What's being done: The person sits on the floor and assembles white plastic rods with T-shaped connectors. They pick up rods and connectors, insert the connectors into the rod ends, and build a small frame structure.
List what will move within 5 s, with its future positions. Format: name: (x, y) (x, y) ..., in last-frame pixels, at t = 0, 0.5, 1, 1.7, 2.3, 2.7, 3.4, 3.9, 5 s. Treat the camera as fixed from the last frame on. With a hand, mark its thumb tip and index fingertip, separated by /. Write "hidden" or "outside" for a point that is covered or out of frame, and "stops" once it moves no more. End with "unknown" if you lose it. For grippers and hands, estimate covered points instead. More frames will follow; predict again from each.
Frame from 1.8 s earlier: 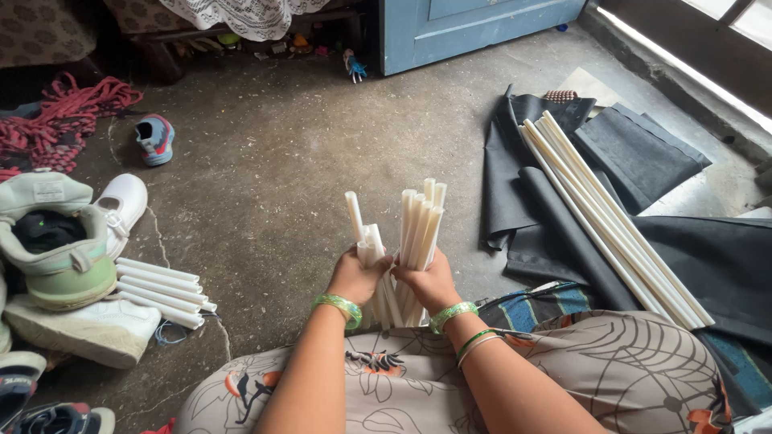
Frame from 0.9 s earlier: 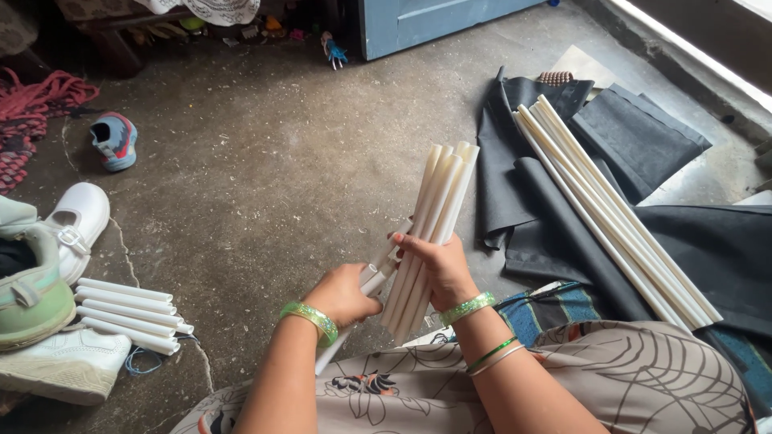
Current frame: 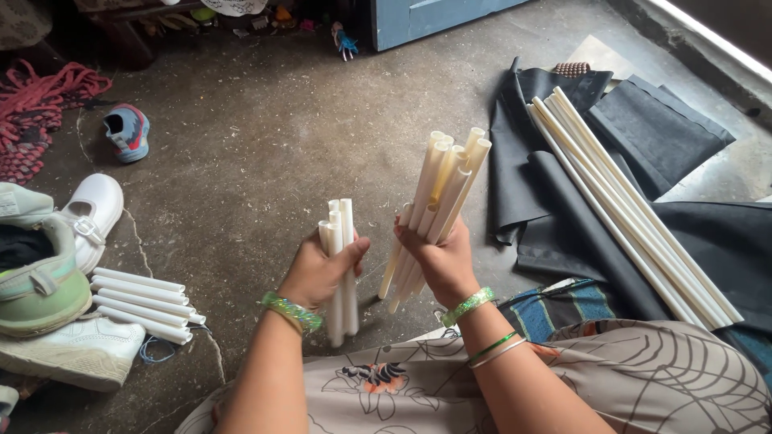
bundle of short white rods: (340, 268) (347, 268) (342, 265) (331, 272) (280, 240) (297, 240) (318, 238) (186, 263) (160, 275)
bundle of medium-length white rods: (437, 217) (398, 240) (397, 240) (391, 248) (382, 273) (382, 271) (383, 271) (398, 255) (400, 254)
left hand: (365, 244)/(358, 248) (377, 258)/(377, 245) (374, 257)/(370, 242) (362, 248)/(359, 242) (290, 206)/(284, 209) (305, 207)/(301, 210) (342, 214)/(337, 218) (177, 247)/(137, 263) (174, 265)/(129, 259)
right hand: (398, 233)/(403, 218) (373, 267)/(379, 233) (371, 265)/(369, 238) (368, 278)/(371, 251) (368, 268)/(360, 267) (369, 263)/(359, 270) (370, 263)/(358, 265) (377, 248)/(375, 252) (381, 248)/(376, 254)

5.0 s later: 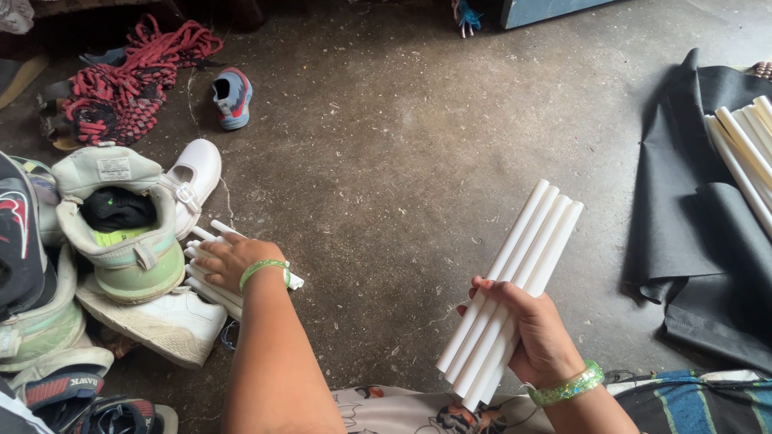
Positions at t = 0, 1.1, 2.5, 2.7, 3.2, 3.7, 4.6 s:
bundle of short white rods: (246, 256) (265, 242) (253, 239) (253, 239) (255, 235) (255, 245) (255, 245)
bundle of medium-length white rods: (511, 293) (510, 286) (509, 284) (511, 284) (510, 284) (514, 276) (459, 288)
left hand: (259, 246)/(221, 234) (285, 233)/(260, 220) (285, 223)/(251, 222) (286, 224)/(253, 222) (292, 223)/(259, 222) (312, 207)/(276, 201) (507, 317)/(481, 279)
right hand: (490, 282)/(478, 284) (483, 277)/(479, 275) (481, 276)/(477, 276) (483, 276)/(478, 275) (482, 277)/(478, 275) (489, 273)/(480, 269) (447, 307)/(461, 275)

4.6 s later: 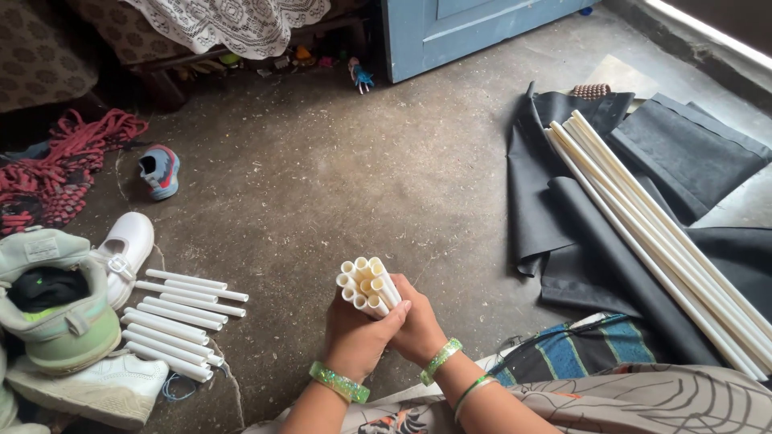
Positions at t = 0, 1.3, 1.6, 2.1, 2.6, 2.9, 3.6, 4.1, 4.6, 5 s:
bundle of medium-length white rods: (369, 293) (371, 293) (370, 304) (361, 309) (363, 322) (370, 316) (390, 293) (373, 281) (338, 273) (346, 268)
single short white rod: hidden hidden hidden hidden hidden (351, 312) (373, 338) (223, 359) (201, 350) (190, 348)
left hand: (405, 306)/(383, 281) (357, 281)/(358, 263) (353, 292)/(355, 269) (344, 283)/(330, 253) (349, 288)/(344, 285) (334, 278)/(334, 277) (332, 259)/(343, 258) (190, 298)/(174, 285) (160, 296)/(142, 286) (172, 309)/(161, 303)
right hand: (364, 312)/(373, 283) (379, 367)/(362, 324) (389, 369)/(361, 332) (370, 368)/(351, 332) (368, 372)/(358, 348) (371, 359)/(360, 338) (372, 328)/(359, 325) (353, 345)/(358, 315) (347, 339)/(348, 303) (341, 333)/(345, 299)

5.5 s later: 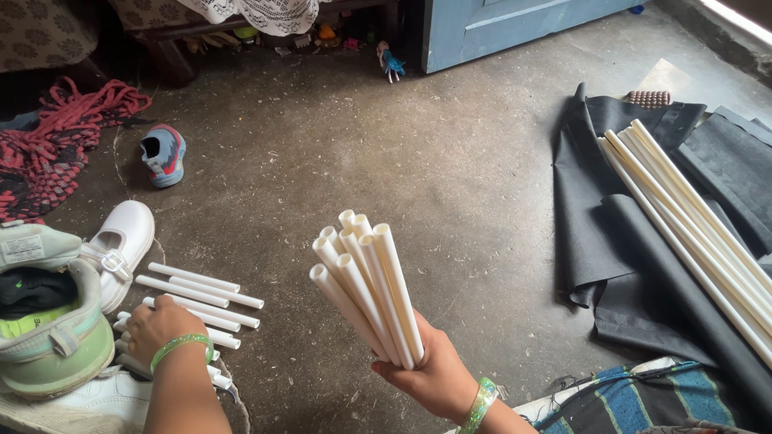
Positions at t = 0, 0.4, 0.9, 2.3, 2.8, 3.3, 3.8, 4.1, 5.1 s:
bundle of short white rods: (201, 297) (213, 275) (198, 291) (203, 307) stops
bundle of medium-length white rods: (373, 295) (381, 285) (393, 270) (399, 306) (394, 363) (411, 337) (355, 372) (336, 424) outside
left hand: (176, 311)/(165, 306) (249, 266)/(233, 247) (248, 246)/(200, 250) (434, 320)/(394, 274) (422, 364)/(403, 339) (449, 355)/(423, 322) (369, 324)/(355, 307) (309, 328)/(311, 316) (429, 347)/(421, 335)
right hand: (373, 371)/(377, 325) (377, 360)/(385, 311) (381, 349)/(389, 312) (376, 358)/(373, 334) (387, 389)/(385, 356) (399, 371)/(398, 349) outside/(386, 379) (458, 418)/(420, 376) outside/(448, 433)

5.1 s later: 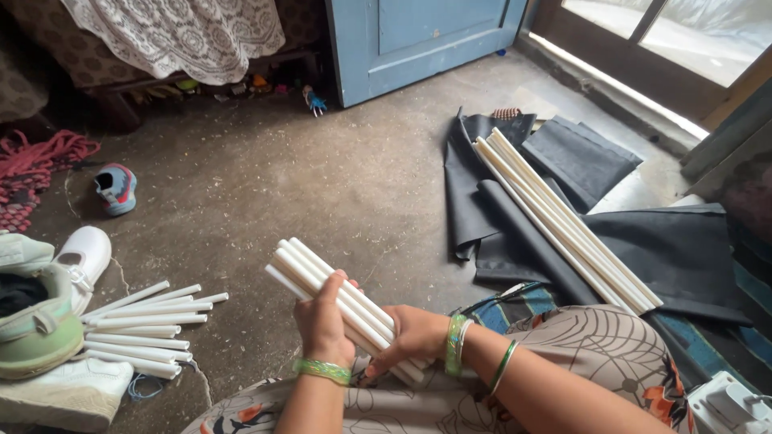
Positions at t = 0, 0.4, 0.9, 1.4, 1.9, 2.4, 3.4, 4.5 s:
bundle of medium-length white rods: (347, 312) (329, 303) (369, 265) (500, 197) (495, 220) (488, 213) (486, 219) (486, 219)
left hand: (341, 273)/(339, 273) (318, 263)/(321, 266) (348, 260)/(346, 256) (355, 262)/(350, 263) (355, 270)/(351, 272) (362, 258)/(360, 259) (125, 379)/(105, 363) outside
right hand: (372, 373)/(362, 336) (374, 359)/(354, 330) (379, 322)/(377, 291) (507, 240)/(518, 219) (510, 248)/(516, 236) (490, 247)/(504, 219) (383, 275)/(382, 241) (391, 285)/(387, 271)

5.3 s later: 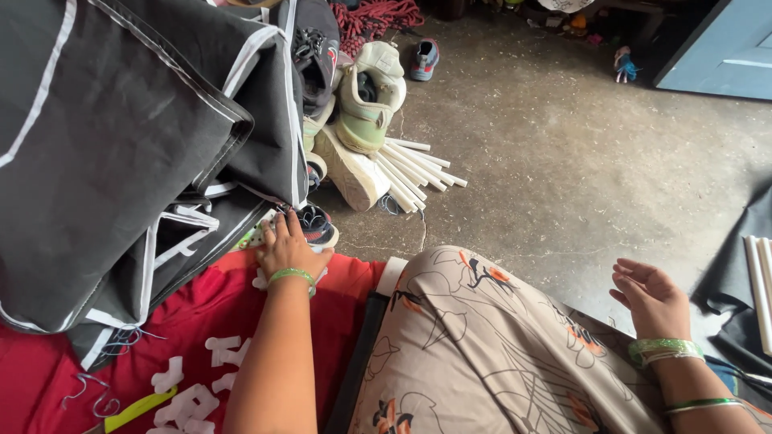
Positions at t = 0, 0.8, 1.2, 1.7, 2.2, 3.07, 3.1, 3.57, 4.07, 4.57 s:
handful of white plastic connectors: (287, 275) (265, 334) (218, 362) (183, 406) (183, 406) (183, 406) (183, 406) (183, 406) hidden hidden
white plastic connector: hidden (325, 309) (325, 309) (265, 328) (204, 347) hidden hidden hidden hidden hidden
white plastic connector: hidden hidden hidden hidden hidden (216, 341) (217, 340) (195, 333) (526, 168) (506, 195)
left hand: (332, 250)/(290, 210) (317, 315)/(307, 301) (259, 362)/(252, 336) (348, 293)/(347, 288) (255, 357)/(254, 342) (266, 362)/(262, 350) (266, 363)/(262, 351) (254, 328)/(258, 312) (544, 167)/(537, 154) (515, 180)/(512, 175)
right hand: (619, 276)/(619, 264) (427, 266)/(419, 250) (451, 260)/(442, 244) (455, 289)/(438, 270) (510, 263)/(504, 251) (623, 261)/(618, 247) (622, 262)/(616, 249) (607, 238)/(600, 225) (665, 166)/(660, 156) outside

